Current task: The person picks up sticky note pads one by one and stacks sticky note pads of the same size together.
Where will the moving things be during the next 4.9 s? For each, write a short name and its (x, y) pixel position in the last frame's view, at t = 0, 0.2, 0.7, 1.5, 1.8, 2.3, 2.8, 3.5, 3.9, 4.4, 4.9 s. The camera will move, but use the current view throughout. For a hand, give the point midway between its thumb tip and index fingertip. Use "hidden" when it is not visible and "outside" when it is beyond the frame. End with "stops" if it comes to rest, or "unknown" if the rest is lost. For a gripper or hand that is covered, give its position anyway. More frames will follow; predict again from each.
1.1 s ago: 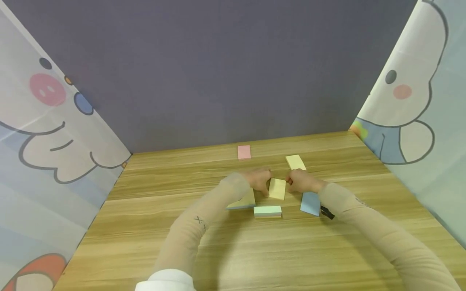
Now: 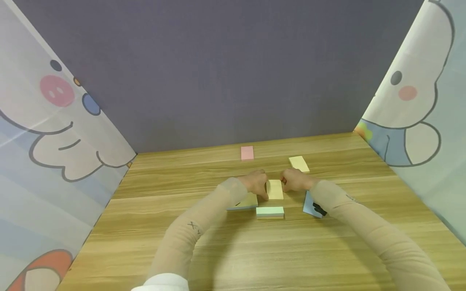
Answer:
right hand: (288, 190) (288, 189) (288, 189) (286, 191) (288, 171) (303, 162) (299, 166) (300, 168) (301, 169) (299, 168) (296, 170)

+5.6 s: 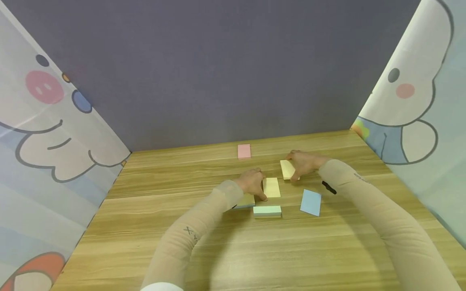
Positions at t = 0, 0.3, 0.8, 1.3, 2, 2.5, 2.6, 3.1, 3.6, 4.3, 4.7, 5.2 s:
small yellow sticky note pad: (288, 169) (285, 172) (278, 180) (274, 184) stops
right hand: (290, 172) (286, 175) (279, 184) (275, 188) (273, 189) (272, 190) (271, 190) (270, 189) (269, 189) (272, 190) stops

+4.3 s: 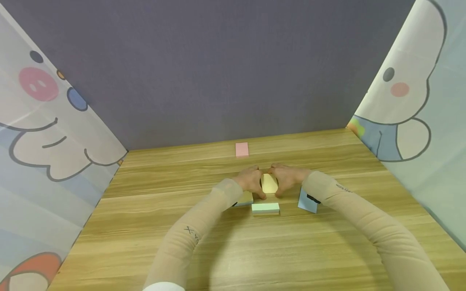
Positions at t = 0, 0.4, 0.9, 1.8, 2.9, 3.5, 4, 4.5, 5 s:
blue sticky note pad: (308, 200) (308, 200) (308, 200) (308, 200) (307, 201) (307, 199) (307, 196) (298, 187) (295, 185)
right hand: (271, 188) (272, 188) (271, 188) (280, 185) (305, 204) (306, 202) (306, 198) (298, 187) (294, 186)

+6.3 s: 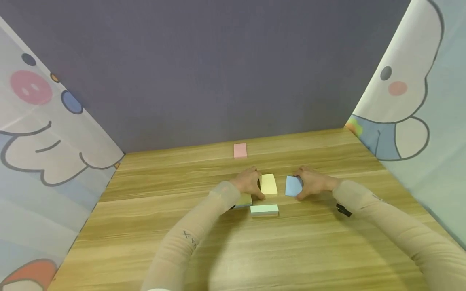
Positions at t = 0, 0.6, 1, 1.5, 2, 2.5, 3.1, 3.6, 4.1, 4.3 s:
blue sticky note pad: (294, 187) (294, 184) (294, 181) (293, 178) (293, 174) (292, 172) (285, 170) (275, 175) (273, 177) (272, 181)
right hand: (297, 190) (298, 188) (298, 184) (298, 179) (298, 175) (296, 174) (288, 172) (277, 178) (274, 180) (273, 184)

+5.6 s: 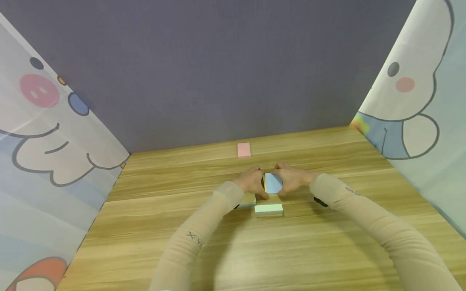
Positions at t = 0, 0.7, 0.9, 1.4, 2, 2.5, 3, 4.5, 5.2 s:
left hand: (270, 187) (270, 188) (270, 188) (270, 188) (269, 189) (269, 189) (269, 189) (271, 190) (244, 159)

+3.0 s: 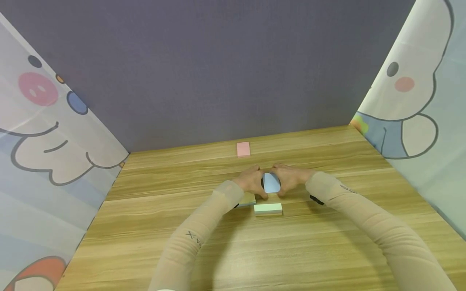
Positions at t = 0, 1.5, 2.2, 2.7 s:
left hand: (268, 188) (270, 189) (244, 158) (237, 149)

